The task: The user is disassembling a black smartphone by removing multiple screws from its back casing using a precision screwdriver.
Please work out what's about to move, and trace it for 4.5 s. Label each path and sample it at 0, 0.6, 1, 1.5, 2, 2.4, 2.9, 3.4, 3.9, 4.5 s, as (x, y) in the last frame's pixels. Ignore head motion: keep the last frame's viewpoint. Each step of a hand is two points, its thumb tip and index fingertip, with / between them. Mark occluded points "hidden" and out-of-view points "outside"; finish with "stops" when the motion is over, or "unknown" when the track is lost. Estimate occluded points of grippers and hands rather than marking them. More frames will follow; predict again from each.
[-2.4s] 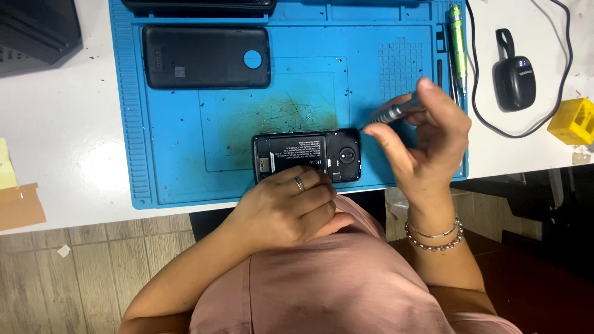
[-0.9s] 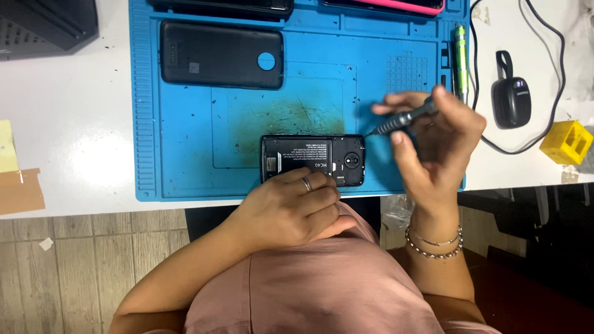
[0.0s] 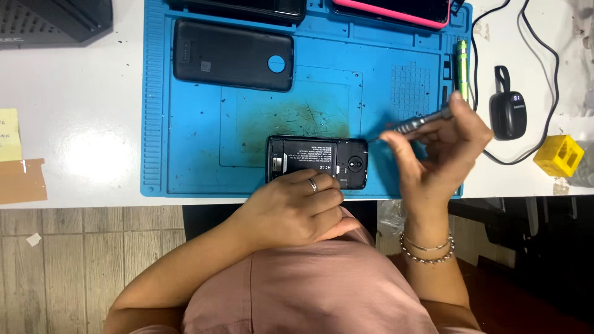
silver precision screwdriver: (416, 123) (406, 120) (401, 86) (343, 75) (376, 80) (383, 106) stops
right hand: (382, 130)/(454, 101) (386, 137)/(433, 96) (367, 104)/(433, 47) (322, 95)/(360, 40) (352, 97)/(405, 43) (370, 117)/(414, 71) (370, 118)/(413, 73) stops

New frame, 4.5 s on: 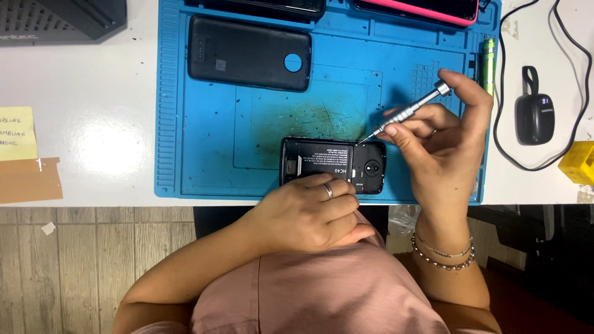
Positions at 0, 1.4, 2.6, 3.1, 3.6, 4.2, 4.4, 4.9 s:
silver precision screwdriver: (408, 111) (399, 126) (393, 131) (395, 131) (392, 128) (387, 133) (398, 120) (386, 131)
right hand: (389, 125)/(443, 79) (385, 143)/(431, 102) (372, 143)/(424, 109) (364, 145)/(429, 114) (374, 143)/(424, 103) (368, 146)/(411, 110) (360, 137)/(434, 86) (376, 146)/(412, 109)

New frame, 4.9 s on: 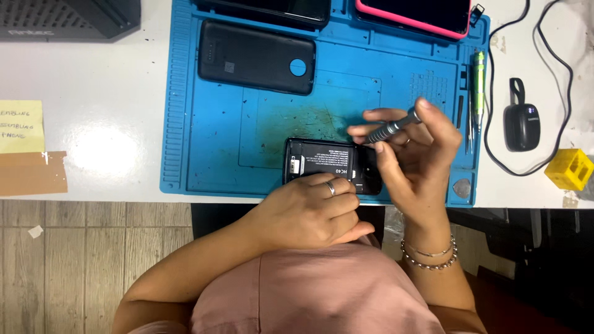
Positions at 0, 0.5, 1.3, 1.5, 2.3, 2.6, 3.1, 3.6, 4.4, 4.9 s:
silver precision screwdriver: (390, 129) (389, 127) (383, 131) (389, 130) (373, 93) (370, 92) (413, 135) (406, 144) stops
left hand: (376, 228)/(337, 218) (374, 228)/(336, 218) (373, 227)/(340, 216) (374, 229)/(336, 217) (373, 227)/(335, 219) (372, 227)/(335, 218) (373, 240)/(334, 233) (376, 231)/(339, 226) (376, 232)/(337, 226) (376, 230)/(342, 222)
right hand: (380, 144)/(416, 107) (377, 140)/(415, 104) (369, 146)/(407, 115) (368, 140)/(420, 112) (353, 112)/(402, 60) (350, 109)/(397, 61) (395, 146)/(451, 108) (390, 155)/(443, 123) (392, 155)/(446, 124) (388, 161)/(447, 128)

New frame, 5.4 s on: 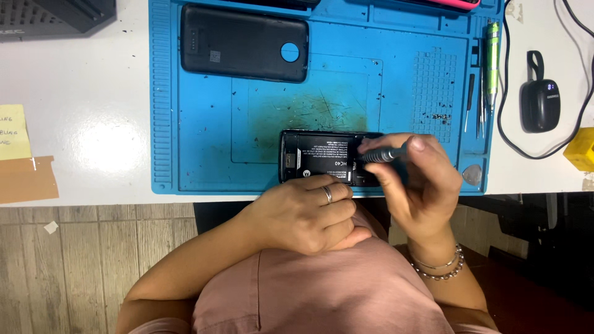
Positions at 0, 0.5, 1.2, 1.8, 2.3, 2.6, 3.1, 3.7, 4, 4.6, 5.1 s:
silver precision screwdriver: (385, 154) (391, 149) (388, 151) (391, 147) (385, 136) (383, 143) (388, 149) (384, 93) (381, 80) (425, 124) (410, 207)
left hand: (375, 231)/(331, 223) (376, 231)/(331, 222) (375, 233)/(333, 222) (375, 234)/(334, 221) (374, 234)/(331, 224) (373, 234)/(330, 224) (374, 235)/(332, 224) (372, 234)/(332, 221) (373, 234)/(332, 221) (374, 236)/(329, 227) (345, 198)/(337, 204)
right hand: (371, 167)/(416, 140) (360, 163)/(430, 134) (361, 166)/(418, 138) (377, 162)/(425, 127) (368, 151)/(411, 103) (375, 160)/(412, 121) (364, 167)/(423, 132) (359, 108)/(420, 55) (359, 90)/(419, 40) (404, 130)/(477, 95) (390, 213)/(465, 225)

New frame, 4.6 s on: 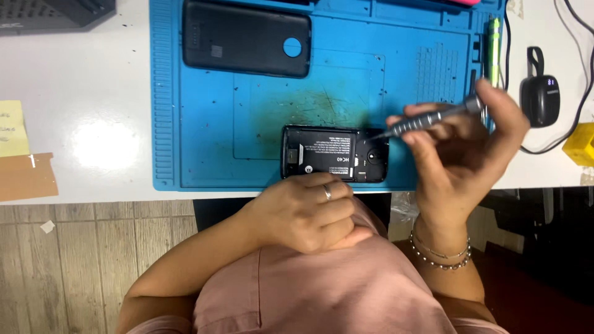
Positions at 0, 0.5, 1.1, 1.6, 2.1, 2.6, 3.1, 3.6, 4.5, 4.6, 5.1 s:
silver precision screwdriver: (427, 120) (412, 203) (404, 209) (404, 208) (406, 202) (404, 200) (407, 200) stops
left hand: (376, 232)/(331, 223) (348, 194)/(339, 200) (348, 188)/(338, 198) (351, 187)/(336, 198) (353, 190)/(336, 198) stops
right hand: (405, 125)/(480, 90) (391, 209)/(468, 219) (385, 214)/(455, 227) (388, 213)/(454, 228) (389, 208)/(453, 215) (403, 217)/(437, 204) (386, 207)/(462, 211) (444, 202)/(397, 189) (386, 205)/(464, 207) (387, 208)/(463, 209) (389, 202)/(462, 206)

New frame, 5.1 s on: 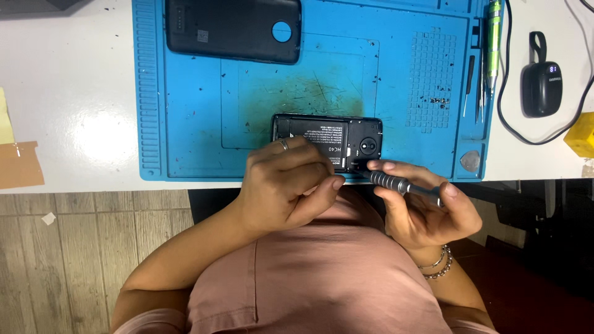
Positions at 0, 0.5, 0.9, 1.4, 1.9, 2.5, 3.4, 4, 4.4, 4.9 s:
silver precision screwdriver: (397, 184) (397, 183) (397, 182) (397, 183) (397, 179) (396, 178) (389, 172) (382, 178) (380, 179) (383, 171)
right hand: (379, 191)/(450, 193) (380, 189)/(452, 190) (381, 190)/(453, 191) (382, 191)/(453, 192) (380, 190)/(450, 181) (379, 189)/(449, 181) (386, 186)/(439, 166) (364, 184)/(425, 179) (358, 188)/(424, 187) (381, 182)/(426, 158)

